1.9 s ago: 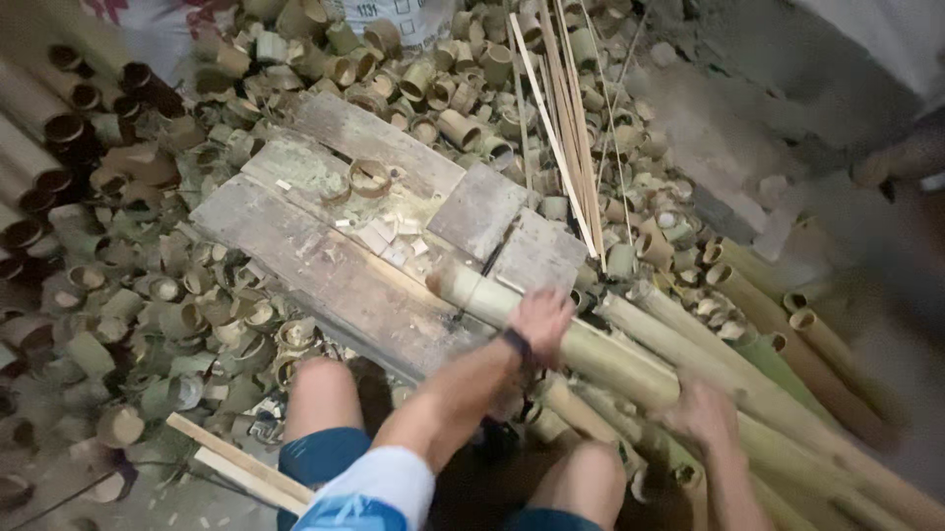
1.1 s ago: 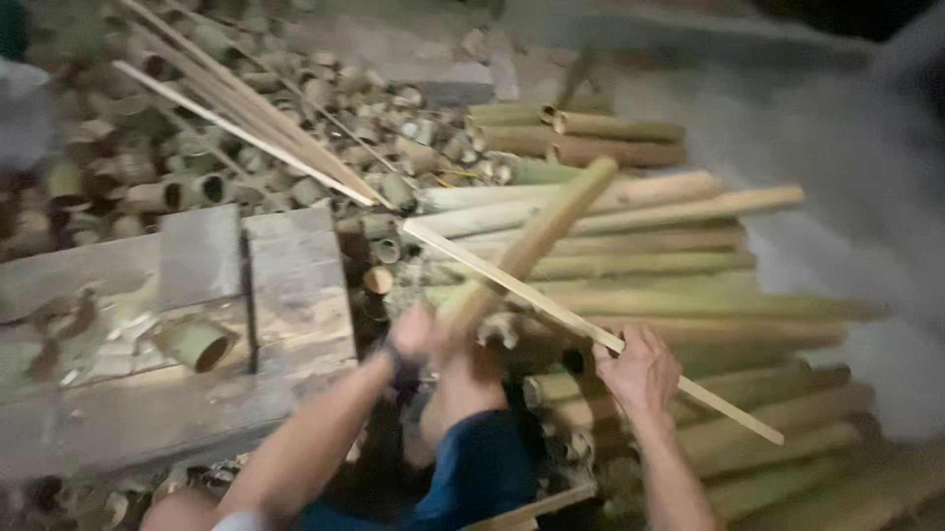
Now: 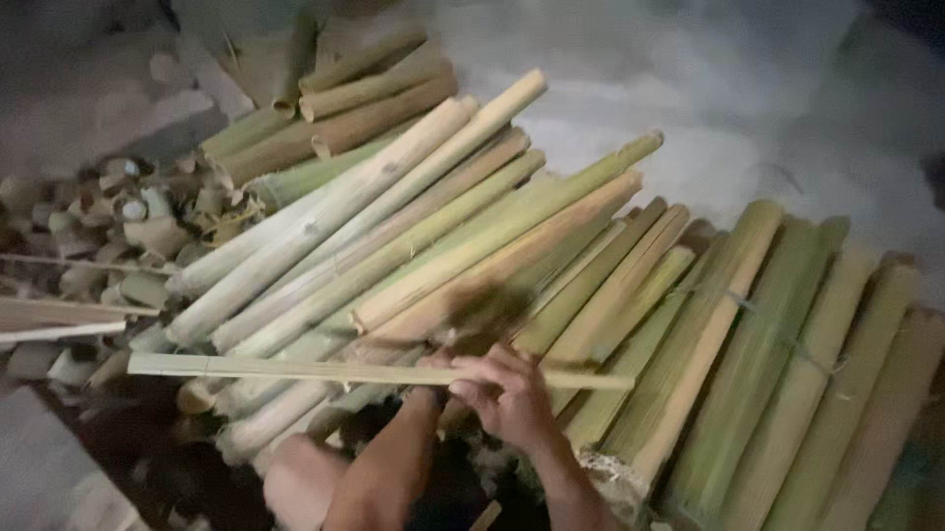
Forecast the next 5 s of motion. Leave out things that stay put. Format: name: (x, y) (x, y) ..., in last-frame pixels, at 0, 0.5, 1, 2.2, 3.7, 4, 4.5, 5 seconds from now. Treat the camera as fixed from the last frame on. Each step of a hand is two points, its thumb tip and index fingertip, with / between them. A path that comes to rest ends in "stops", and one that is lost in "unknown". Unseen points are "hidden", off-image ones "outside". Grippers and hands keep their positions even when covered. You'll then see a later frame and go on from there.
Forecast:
thin bamboo measuring strip: (384, 375) (386, 377) (361, 403) (181, 346) (162, 306) (175, 293) (98, 351) outside
thick green bamboo tube: (532, 295) (428, 357) (369, 426) (197, 359) (188, 322) (196, 307) (23, 266) outside
left hand: (476, 347)/(469, 341) (294, 498)/(256, 489) outside (139, 473)/(75, 457) (121, 429)/(57, 398) (113, 426)/(51, 400) (129, 501)/(93, 480) outside
right hand: (458, 381)/(461, 363) (451, 377)/(441, 353) (415, 402)/(394, 364) (256, 352)/(215, 321) (239, 339)/(217, 287) (232, 339)/(214, 287) (144, 319)/(152, 279) (54, 434)/outside

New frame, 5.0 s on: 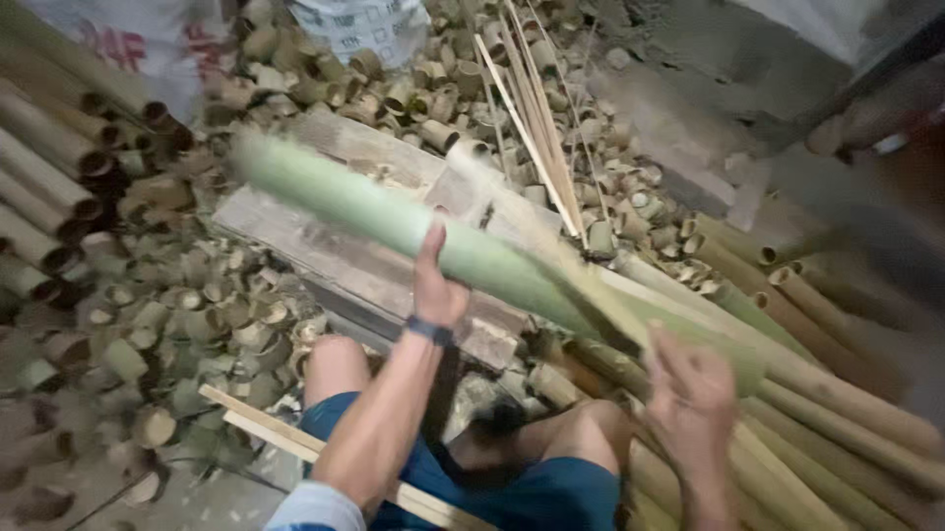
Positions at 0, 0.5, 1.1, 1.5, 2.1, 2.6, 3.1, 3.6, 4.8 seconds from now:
thin bamboo measuring strip: (620, 313) (519, 357) (488, 401) (501, 401) (681, 364) (679, 383) (637, 363) (625, 341) (642, 324)
thick green bamboo tube: (502, 268) (509, 364) (468, 403) (476, 403) (661, 379) (658, 391) (621, 365) (616, 351) (631, 341)
short bamboo ring offcut: (441, 237) (441, 237) (441, 237) (441, 237) (422, 234) hidden hidden hidden hidden
left hand: (440, 232)/(460, 222) (442, 316)/(449, 308) (400, 361)/(403, 350) (411, 356)/(421, 350) (423, 253)/(426, 237) (431, 239)/(441, 225) (453, 254)/(449, 232) (538, 334)/(554, 301) (548, 327)/(558, 293)
right hand: (654, 360)/(657, 330) (516, 368)/(509, 346) (540, 431)/(548, 423) (535, 447)/(557, 411) (668, 435)/(698, 390) (656, 449)/(687, 414) (622, 406)/(643, 369) (622, 385)/(630, 339) (637, 376)/(651, 335)

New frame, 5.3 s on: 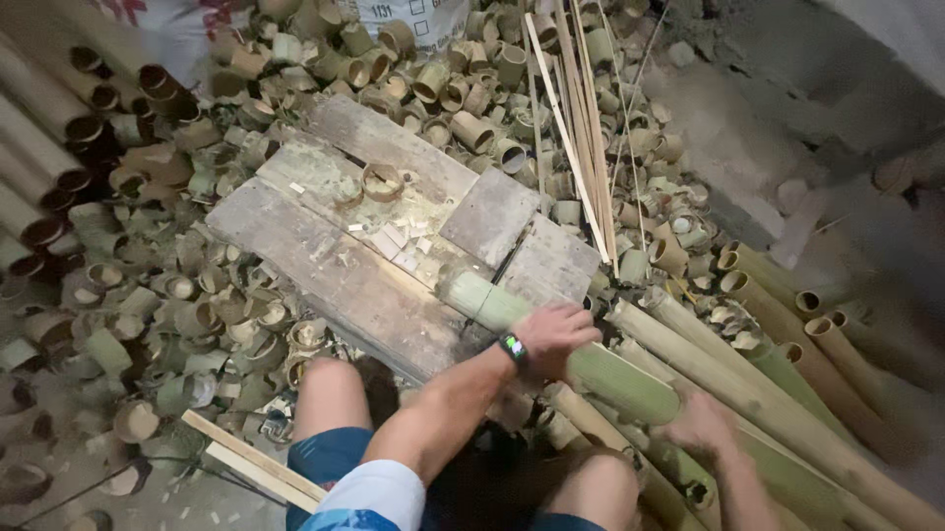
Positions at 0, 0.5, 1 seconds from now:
thin bamboo measuring strip: (664, 385) (673, 432) outside
thick green bamboo tube: (653, 401) (666, 451) (820, 471)
left hand: (569, 382)/(590, 340) (510, 378)/(534, 350) (716, 432)/(727, 410)
right hand: (653, 432)/(668, 388) (660, 479)/(687, 427) outside

